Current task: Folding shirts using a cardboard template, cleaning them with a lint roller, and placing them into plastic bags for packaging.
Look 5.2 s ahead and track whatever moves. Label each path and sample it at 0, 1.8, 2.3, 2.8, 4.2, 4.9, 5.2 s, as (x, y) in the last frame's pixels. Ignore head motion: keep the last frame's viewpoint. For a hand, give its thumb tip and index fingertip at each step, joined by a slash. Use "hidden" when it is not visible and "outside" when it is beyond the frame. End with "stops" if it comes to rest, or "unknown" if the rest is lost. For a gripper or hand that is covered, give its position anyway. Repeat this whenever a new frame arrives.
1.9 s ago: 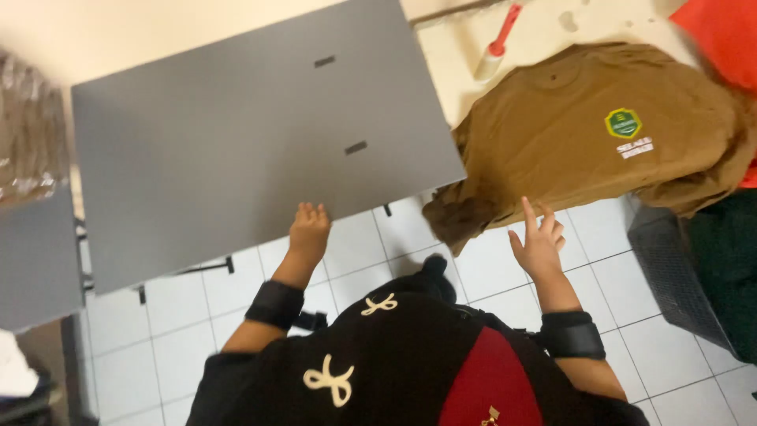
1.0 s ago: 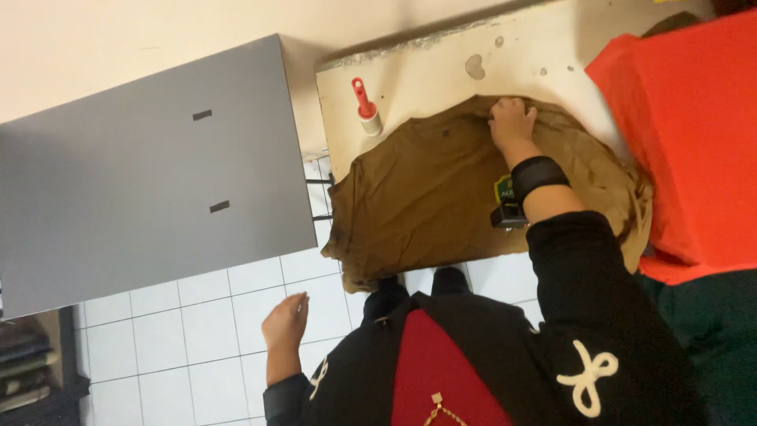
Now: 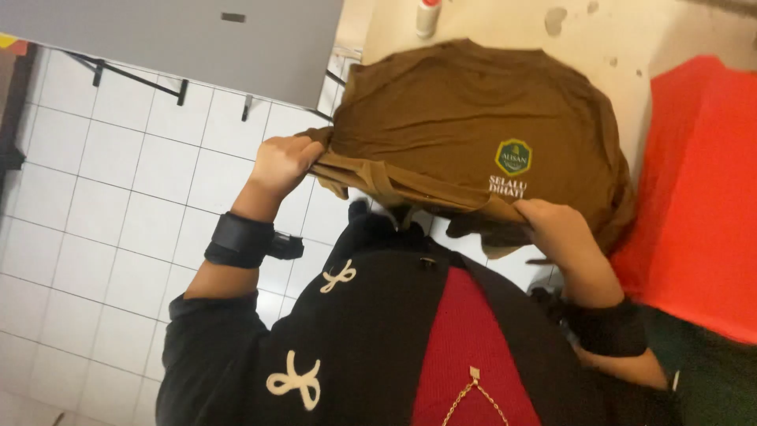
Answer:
brown long-sleeved printed shirt: (414, 195) (412, 32) (415, 18) (427, 36) (491, 126) stops
lint roller with red handle: (428, 14) hidden hidden hidden (557, 149) (560, 123) (438, 170)
left hand: (314, 152)/(310, 156) outside (278, 71)/(302, 37) (268, 92)/(265, 85) (367, 152)/(381, 118) (365, 173)/(374, 114) (369, 167)/(377, 107)

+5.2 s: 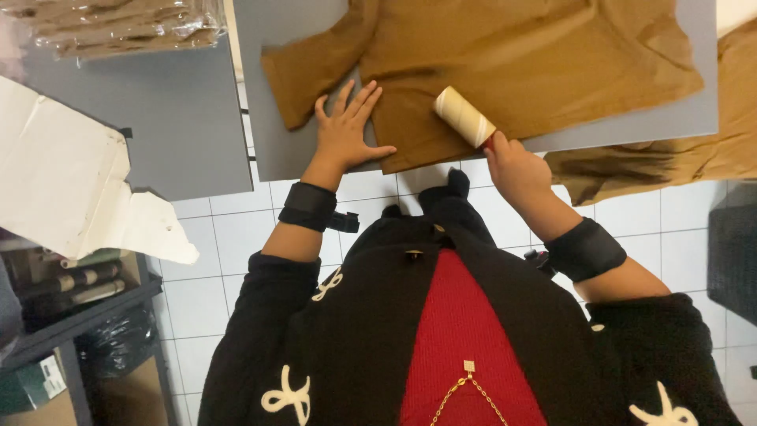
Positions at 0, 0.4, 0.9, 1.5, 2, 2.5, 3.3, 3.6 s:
lint roller with red handle: (471, 123) (681, 76) (564, 84) (428, 135) (541, 65) (628, 60) (521, 31) (467, 77)
left hand: (393, 152)/(378, 89) (397, 153)/(380, 86) (387, 163)/(387, 100) (386, 149)/(377, 88) (390, 140)/(379, 113) (380, 141)/(368, 87) (349, 150)/(331, 92) (332, 132)/(316, 91)
right hand: (486, 152)/(499, 143) (658, 99)/(680, 99) (566, 117)/(579, 119) (463, 155)/(454, 147) (545, 99)/(550, 97) (600, 91)/(610, 86) (537, 74)/(540, 63) (506, 96)/(504, 88)

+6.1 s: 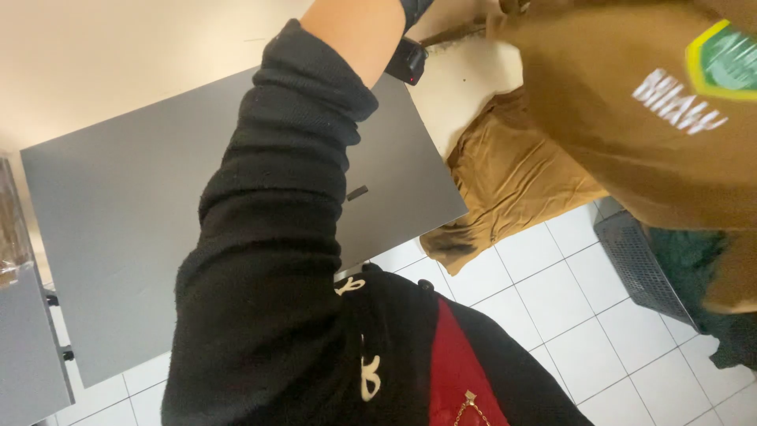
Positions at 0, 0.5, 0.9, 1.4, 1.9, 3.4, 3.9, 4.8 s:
brown long-sleeved printed shirt: hidden hidden (394, 93) (374, 123) (420, 136) stops
lint roller with red handle: hidden hidden (466, 133) (347, 179) (380, 161) (421, 115) (474, 167) (500, 96)

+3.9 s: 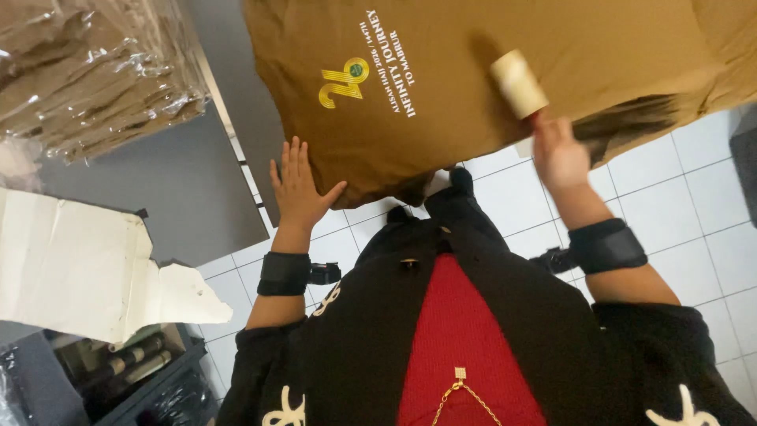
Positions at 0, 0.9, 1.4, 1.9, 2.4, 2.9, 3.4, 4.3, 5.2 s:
lint roller with red handle: (523, 92) outside outside (339, 57) (371, 119) (492, 100) (610, 34) outside hidden
left hand: (344, 185)/(302, 143) (338, 198)/(306, 167) (337, 201)/(305, 172) (327, 198)/(296, 170) (317, 201)/(289, 175) (316, 190)/(291, 163) (327, 179)/(304, 151) (323, 182)/(300, 154) (315, 201)/(303, 187)
right hand: (537, 136)/(541, 118) (593, 37)/(602, 20) (525, 15)/outside (388, 73)/(387, 51) (425, 121)/(426, 108) (528, 119)/(525, 98) (617, 61)/(610, 42) outside (547, 53)/(557, 6)

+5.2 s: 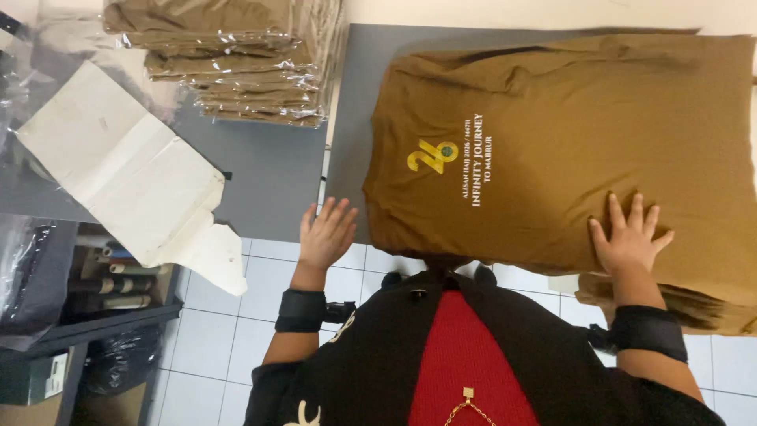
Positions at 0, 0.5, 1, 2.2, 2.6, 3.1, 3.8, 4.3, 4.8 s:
white cardboard folding template: (124, 163) (162, 158) (179, 157) (383, 189) (388, 184) (426, 176) (516, 172) (486, 153) (479, 157)
left hand: (349, 223)/(349, 206) (249, 214)/(209, 173) (176, 226)/(172, 223) (427, 273)/(437, 253) (364, 260)/(370, 241) (322, 245)/(323, 219) (349, 189)/(334, 162) (354, 205)/(346, 175) (346, 198)/(344, 179)
right hand: (590, 225)/(614, 197) (620, 227)/(641, 206) (618, 236)/(639, 221) (519, 206)/(511, 200) (463, 234)/(471, 217) (512, 239)/(520, 224) (566, 228)/(624, 216) (542, 212)/(568, 191) (556, 217)/(565, 203)

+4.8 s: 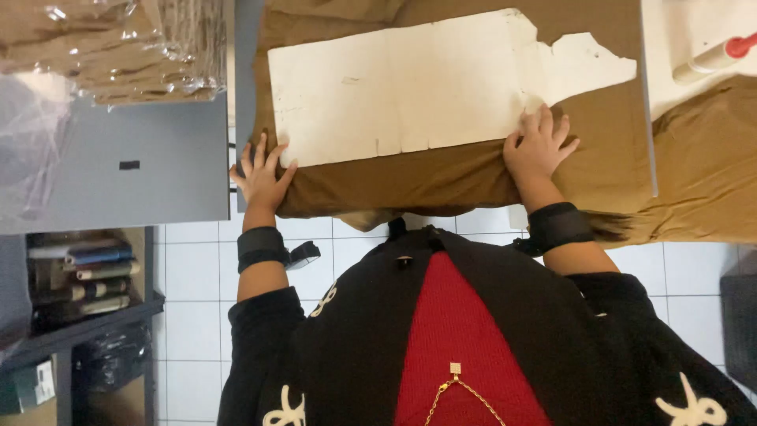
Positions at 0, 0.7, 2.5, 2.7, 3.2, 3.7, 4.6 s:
brown long-sleeved printed shirt: (455, 112) (455, 112) (455, 112) (455, 112) (455, 112) (342, 82) (413, 98)
white cardboard folding template: (426, 89) (422, 86) (425, 53) stops
left hand: (296, 166)/(289, 146) (282, 167)/(273, 144) (168, 69)/(184, 49) (241, 91)/(227, 71) (269, 153)/(271, 140) (268, 153)/(261, 131) (270, 156)/(265, 136)
right hand: (514, 134)/(521, 117) (507, 130)/(521, 117) (617, 44)/(604, 46) (554, 95)/(561, 80) (540, 127)/(557, 92) (322, 183)/(310, 151) (589, 84)/(586, 78)

